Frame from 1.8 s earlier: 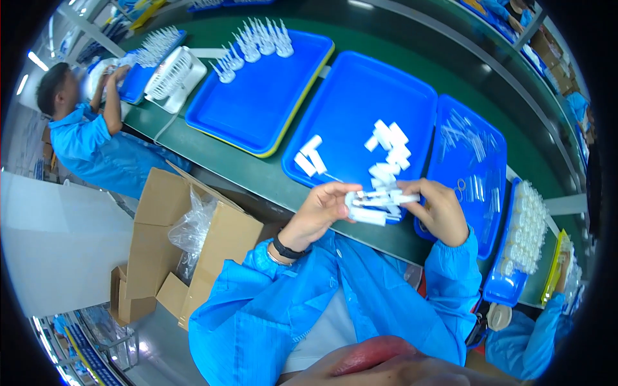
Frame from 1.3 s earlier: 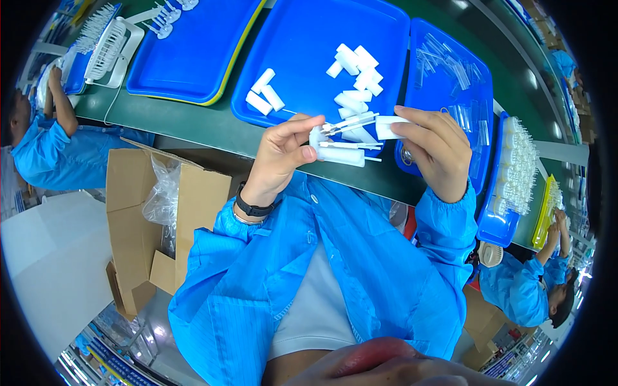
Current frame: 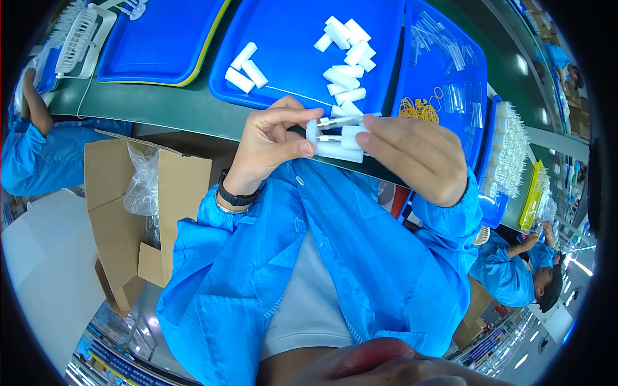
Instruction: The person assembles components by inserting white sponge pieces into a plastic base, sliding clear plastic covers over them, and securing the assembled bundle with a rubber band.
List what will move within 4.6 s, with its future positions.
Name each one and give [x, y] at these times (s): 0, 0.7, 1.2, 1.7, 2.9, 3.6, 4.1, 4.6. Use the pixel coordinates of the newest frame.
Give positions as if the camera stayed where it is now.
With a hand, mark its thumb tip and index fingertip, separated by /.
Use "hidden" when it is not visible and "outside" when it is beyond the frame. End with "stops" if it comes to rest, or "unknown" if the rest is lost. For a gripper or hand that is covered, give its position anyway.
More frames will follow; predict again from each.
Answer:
white pronged plastic base assembly: [328, 138] [327, 139] [321, 127] [322, 121] [322, 136] [317, 132] [333, 132] [334, 135]
white sponge piece: [354, 137] [334, 141] hidden hidden hidden hidden hidden hidden
white sponge piece: [341, 78] [341, 78] [342, 82] [397, 101] hidden hidden hidden hidden
white sponge piece: [351, 96] [351, 96] [351, 96] [351, 96] [349, 99] [370, 101] [394, 120] [378, 129]
left hand: [311, 147]/[317, 108] [309, 151]/[320, 110] [307, 139]/[311, 105] [306, 137]/[303, 98] [302, 146]/[311, 113] [296, 141]/[299, 105] [316, 146]/[315, 112] [318, 150]/[319, 117]
right hand: [386, 156]/[374, 131] [385, 145]/[375, 108] [353, 90]/[349, 73] [407, 110]/[413, 94] [352, 117]/[353, 98] [370, 115]/[369, 98] [401, 134]/[397, 117] [395, 144]/[383, 121]

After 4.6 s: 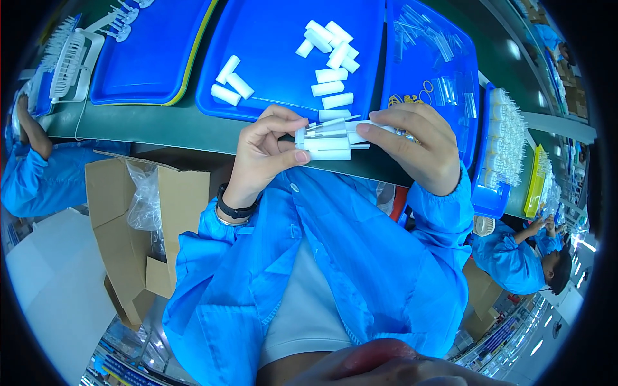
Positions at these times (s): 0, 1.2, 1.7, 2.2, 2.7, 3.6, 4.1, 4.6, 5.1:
white pronged plastic base assembly: [322, 141] [322, 150] [323, 161] [317, 151] [302, 140] [332, 152] [334, 162] [333, 160] [334, 155]
white sponge piece: [362, 131] [358, 146] [322, 147] [317, 141] hidden hidden hidden hidden hidden
white sponge piece: [337, 100] [337, 100] [337, 100] [338, 100] [343, 93] [346, 132] [339, 150] [339, 149] hidden
clear plastic cover: hidden hidden hidden hidden hidden hidden [459, 94] [450, 91] [387, 142]
left hand: [307, 157]/[305, 124] [308, 165]/[308, 132] [312, 173]/[314, 140] [305, 168]/[309, 123] [290, 157]/[291, 118] [316, 170]/[316, 131] [316, 180]/[322, 136] [317, 177]/[328, 137] [320, 176]/[329, 134]
right hand: [383, 144]/[367, 123] [377, 154]/[362, 139] [349, 161]/[338, 141] [358, 104]/[354, 89] [354, 100]/[351, 90] [364, 132]/[366, 116] [368, 153]/[364, 138] [442, 99]/[449, 94] [400, 154]/[402, 136]

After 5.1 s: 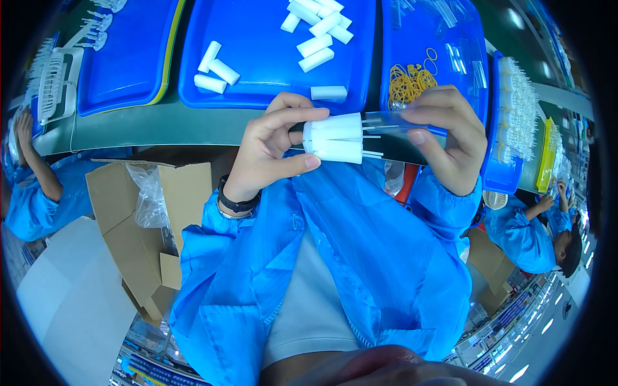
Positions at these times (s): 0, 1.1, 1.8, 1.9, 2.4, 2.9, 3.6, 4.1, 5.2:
white pronged plastic base assembly: [332, 138] [326, 135] [326, 137] [325, 137] [319, 138] [317, 138] [321, 134] [330, 151] [341, 140]
clear plastic cover: [391, 123] [375, 129] [366, 130] [365, 130] [358, 130] [364, 134] [370, 123] [344, 138] hidden
left hand: [319, 162]/[325, 115] [328, 145]/[328, 119] [328, 142]/[329, 122] [328, 141]/[328, 123] [327, 138]/[324, 119] [327, 152]/[326, 118] [302, 127]/[314, 99] [288, 128]/[310, 118] [323, 156]/[326, 117]
right hand: [407, 133]/[408, 113] [385, 141]/[382, 118] [378, 145]/[385, 121] [376, 146]/[385, 123] [367, 146]/[379, 126] [370, 151]/[375, 131] [371, 138]/[381, 101] [362, 154]/[365, 133] [454, 69]/[463, 65]

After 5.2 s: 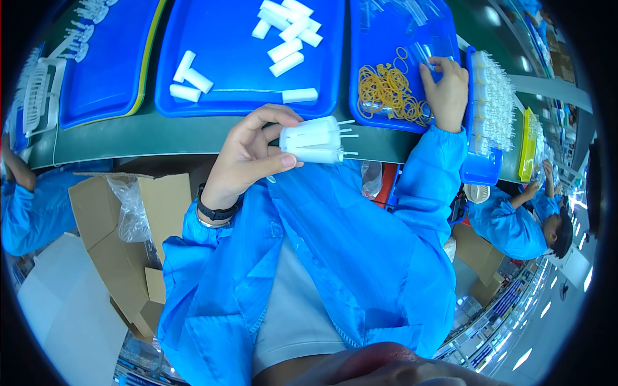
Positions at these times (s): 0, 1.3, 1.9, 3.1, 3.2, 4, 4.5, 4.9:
white pronged plastic base assembly: [311, 141] [304, 143] [298, 146] [293, 152] [292, 152] [305, 137] [307, 140] [308, 145]
clear plastic cover: [425, 55] [333, 133] [332, 149] [301, 137] [301, 135] hidden hidden hidden
clear plastic cover: hidden [422, 58] [422, 58] [422, 58] [422, 58] [429, 52] [358, 127] [343, 147]
left hand: [294, 157]/[295, 119] [308, 159]/[308, 132] [306, 157]/[304, 141] [251, 129]/[288, 128] [251, 128]/[288, 128] [293, 156]/[294, 121] [298, 160]/[298, 123] [313, 163]/[313, 134]
right hand: [424, 65]/[433, 61] [343, 158]/[342, 118] [339, 169]/[346, 142] [321, 159]/[315, 132] [320, 159]/[314, 132] [431, 65]/[435, 56] [359, 135]/[356, 119] [339, 166]/[346, 132]

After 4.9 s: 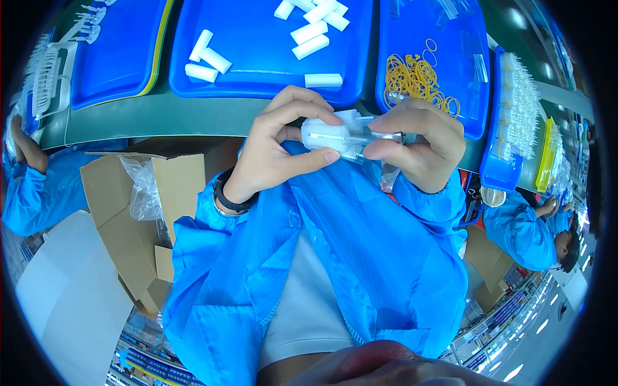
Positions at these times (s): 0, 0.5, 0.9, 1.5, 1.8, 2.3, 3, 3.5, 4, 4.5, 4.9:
white pronged plastic base assembly: [330, 134] [328, 133] [327, 133] [327, 141] [316, 142] [329, 160] [330, 132] [331, 130] [335, 131] [335, 133] [331, 130]
clear plastic cover: [372, 142] [373, 131] [370, 142] [355, 148] [341, 142] [337, 149] hidden hidden hidden hidden hidden
clear plastic cover: hidden [476, 67] [476, 67] [476, 67] [476, 67] [476, 67] [482, 71] [418, 121] [381, 126] stops
left hand: [335, 154]/[337, 123] [332, 147]/[333, 123] [331, 148]/[333, 122] [336, 150]/[339, 133] [314, 156]/[324, 122] [292, 140]/[329, 129] [317, 151]/[322, 101] [322, 150]/[325, 109] [333, 153]/[338, 118] [338, 151]/[336, 116] [334, 141]/[336, 116]
right hand: [363, 160]/[373, 123] [382, 156]/[380, 119] [382, 163]/[379, 128] [369, 168]/[377, 148] [376, 164]/[377, 143] [371, 162]/[359, 140] [479, 75]/[491, 72] [422, 136]/[429, 104] [373, 148]/[375, 103] [360, 153]/[366, 106] [372, 150]/[380, 112]

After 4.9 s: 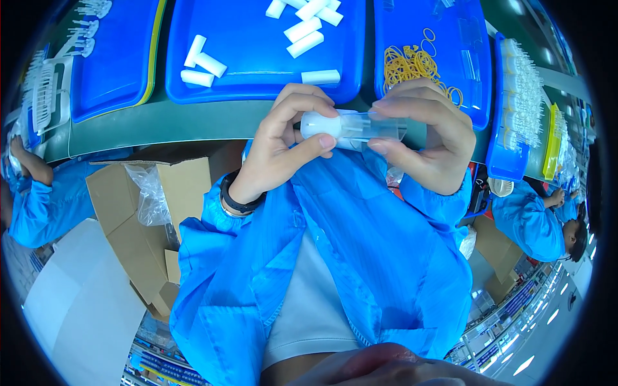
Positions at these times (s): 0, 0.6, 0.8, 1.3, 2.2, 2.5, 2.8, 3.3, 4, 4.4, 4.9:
white pronged plastic base assembly: [329, 128] [331, 130] [332, 130] [325, 136] [323, 158] [319, 154] [332, 132] [336, 123] [335, 126] [329, 125] [335, 132]
clear plastic cover: [373, 127] [370, 135] [368, 132] [362, 139] [330, 148] [338, 141] hidden hidden hidden hidden hidden
clear plastic cover: hidden hidden hidden [470, 63] [470, 63] [470, 63] [472, 63] [433, 100] [400, 121] [403, 118] [377, 125]
left hand: [333, 139]/[334, 113] [332, 142]/[335, 117] [333, 143]/[336, 118] [331, 136]/[332, 126] [278, 146]/[324, 130] [273, 142]/[325, 132] [310, 138]/[328, 110] [321, 141]/[334, 109] [321, 143]/[333, 116] [317, 141]/[327, 114] [331, 143]/[336, 112]
right hand: [371, 148]/[377, 108] [377, 155]/[383, 120] [379, 149]/[385, 116] [365, 162]/[376, 131] [354, 160]/[355, 134] [349, 167]/[350, 135] [463, 61]/[475, 51] [438, 100]/[442, 77] [399, 133]/[399, 106] [405, 133]/[408, 107] [371, 138]/[382, 75]

